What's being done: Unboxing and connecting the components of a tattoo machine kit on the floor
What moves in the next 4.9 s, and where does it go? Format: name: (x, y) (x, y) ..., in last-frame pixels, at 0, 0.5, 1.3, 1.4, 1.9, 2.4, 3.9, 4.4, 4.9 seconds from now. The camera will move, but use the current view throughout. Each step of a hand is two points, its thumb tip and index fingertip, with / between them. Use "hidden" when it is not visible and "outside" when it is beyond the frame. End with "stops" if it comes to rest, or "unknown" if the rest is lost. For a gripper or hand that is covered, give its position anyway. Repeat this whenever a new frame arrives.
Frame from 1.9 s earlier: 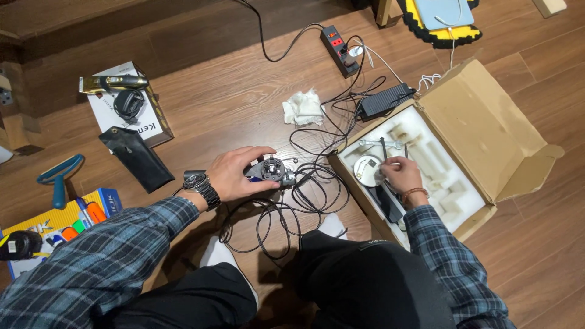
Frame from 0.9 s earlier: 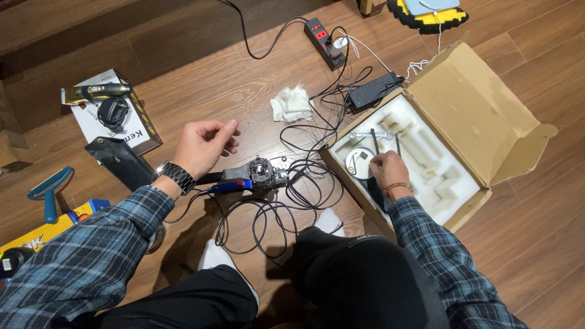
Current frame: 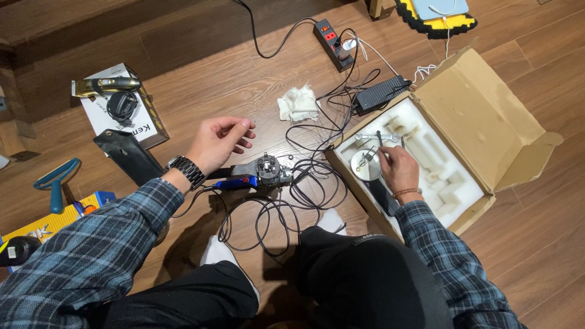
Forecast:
dark L-shaped hex key: (371, 155) (362, 173) stops
left hand: (247, 120)/(251, 123) (264, 130)/(265, 119) (263, 162)/(263, 142) (264, 166)/(265, 147) (261, 176)/(264, 151) (259, 173)/(261, 157) (263, 175)/(263, 153) stops
right hand: (380, 152)/(381, 150) (374, 145)/(371, 144) (286, 154)/(284, 136) (278, 169)/(274, 142) (282, 170)/(276, 156) stops

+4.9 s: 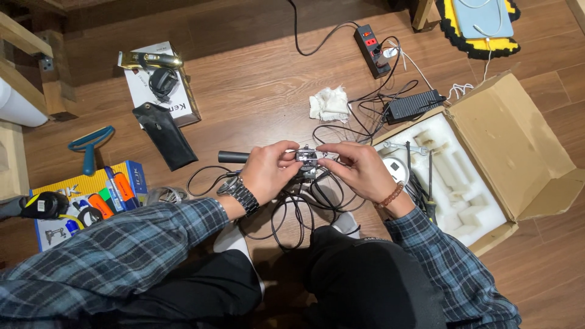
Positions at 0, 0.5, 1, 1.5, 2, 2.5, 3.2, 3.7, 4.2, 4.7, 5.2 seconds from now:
metal machine with black handle and blue grip: (306, 162) (304, 161) (296, 163) (295, 163) (295, 163) (293, 164) stops
small silver hex key: hidden hidden hidden (392, 161) (379, 158) (307, 129) (282, 157) (279, 158) (281, 148) (280, 147) (279, 159)
left hand: (299, 165)/(298, 145) (298, 163)/(296, 140) (288, 161)/(281, 136) (286, 161)/(280, 138) (287, 163)/(280, 143) (292, 167)/(281, 151) (290, 171)/(275, 155) (287, 169)/(282, 165) stops
right hand: (321, 162)/(315, 149) (325, 163)/(322, 144) (396, 150)/(395, 150) (389, 169)/(391, 162) (377, 163)/(382, 159) (313, 136)/(310, 128) (293, 156)/(286, 160) (296, 152)/(286, 161) (293, 137)/(278, 143) (282, 135)/(275, 138) (279, 158)/(275, 156)

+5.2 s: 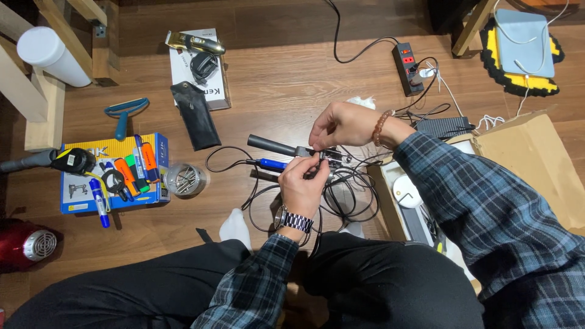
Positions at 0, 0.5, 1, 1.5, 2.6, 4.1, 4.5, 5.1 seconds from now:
small silver hex key: (317, 150) (315, 151) (315, 151) (322, 117) (331, 148) (329, 147) (322, 148) (322, 149)
left hand: (324, 163)/(320, 156) (324, 162)/(319, 155) (324, 162)/(319, 156) (323, 160)/(316, 154) (328, 155)/(325, 157) (326, 152)/(323, 148) (316, 151)/(322, 144) (320, 147)/(319, 146)
right hand: (318, 149)/(313, 146) (313, 151)/(311, 148) (311, 154)/(310, 151) (326, 127)/(323, 128) (340, 138)/(332, 133) (334, 147)/(333, 128) (325, 152)/(325, 146) (327, 161)/(326, 141)

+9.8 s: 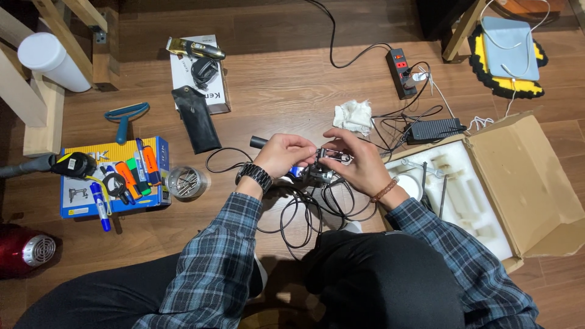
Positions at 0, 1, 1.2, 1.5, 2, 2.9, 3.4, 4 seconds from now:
left hand: (311, 150)/(312, 146) (314, 152)/(314, 143) (317, 152)/(317, 143) (319, 154)/(319, 146) (321, 158)/(323, 143) (318, 147)/(314, 141) (320, 156)/(317, 136) (317, 153)/(314, 138)

